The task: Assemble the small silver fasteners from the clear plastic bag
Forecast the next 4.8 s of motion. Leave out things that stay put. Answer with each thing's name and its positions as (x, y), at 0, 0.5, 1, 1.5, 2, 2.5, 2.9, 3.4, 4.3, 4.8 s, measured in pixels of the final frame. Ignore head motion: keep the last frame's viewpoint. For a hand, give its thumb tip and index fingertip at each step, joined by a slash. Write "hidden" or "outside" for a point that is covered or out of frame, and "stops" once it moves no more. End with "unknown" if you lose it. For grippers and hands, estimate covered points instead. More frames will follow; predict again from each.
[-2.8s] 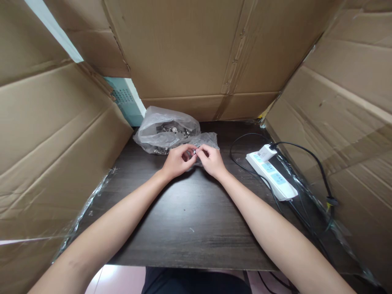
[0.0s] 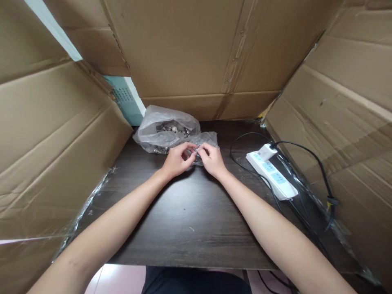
left hand: (195, 154)/(197, 149) (195, 153)/(197, 150) (195, 152)/(197, 150) (195, 154)/(197, 148) (196, 148)/(193, 146) (172, 138)/(168, 138) (198, 156)/(199, 151) (193, 158)/(197, 144) (194, 153)/(195, 150) (194, 150)/(195, 150)
right hand: (198, 149)/(199, 155) (198, 150)/(198, 154) (197, 148)/(198, 155) (197, 147)/(198, 155) (201, 145)/(198, 153) (202, 149)/(199, 154) (206, 151)/(201, 138) (199, 152)/(194, 146) (200, 150)/(197, 150) (200, 152)/(198, 152)

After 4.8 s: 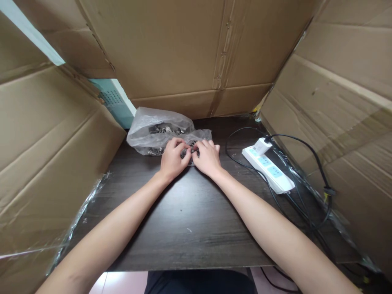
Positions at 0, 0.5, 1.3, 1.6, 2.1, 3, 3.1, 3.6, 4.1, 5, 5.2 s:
right hand: (195, 151)/(194, 151) (196, 150)/(193, 151) (194, 151)/(190, 150) (195, 151)/(189, 145) (195, 151)/(189, 149) (197, 152)/(188, 147) (198, 152)/(188, 147) (198, 150)/(193, 148) (197, 151)/(192, 150) (196, 149)/(188, 143) (196, 147)/(190, 144)

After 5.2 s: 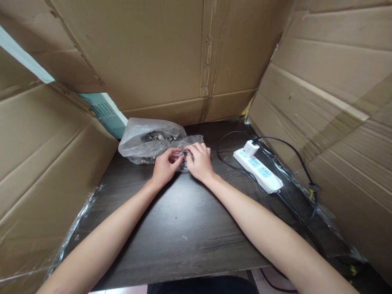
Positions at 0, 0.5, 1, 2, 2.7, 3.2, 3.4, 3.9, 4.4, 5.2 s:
right hand: (189, 153)/(183, 151) (185, 154)/(181, 154) (185, 154)/(181, 155) (184, 152)/(183, 153) (184, 154)/(181, 155) (188, 156)/(180, 154) (191, 155)/(182, 154) (186, 159)/(183, 158) (185, 159)/(183, 162) (187, 153)/(183, 152)

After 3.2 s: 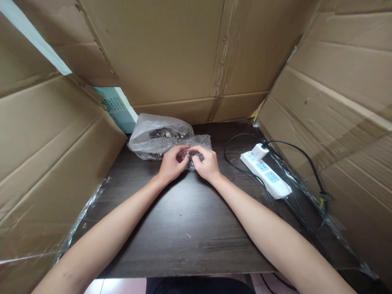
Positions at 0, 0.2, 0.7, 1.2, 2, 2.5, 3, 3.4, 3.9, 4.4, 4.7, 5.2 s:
left hand: (188, 155)/(190, 149) (187, 154)/(191, 152) (186, 155)/(190, 154) (186, 154)/(189, 153) (190, 158)/(192, 150) (191, 157)/(191, 152) (189, 154)/(189, 149) (188, 154)/(189, 149) (189, 157)/(189, 156) stops
right hand: (194, 155)/(186, 153) (197, 154)/(188, 152) (191, 158)/(189, 157) (190, 158)/(188, 160) (193, 152)/(190, 151) (196, 151)/(193, 146) (192, 158)/(192, 161) (190, 159)/(190, 162) (194, 150)/(190, 150) (192, 152)/(190, 149) (193, 153)/(190, 154) (192, 154)/(188, 156)

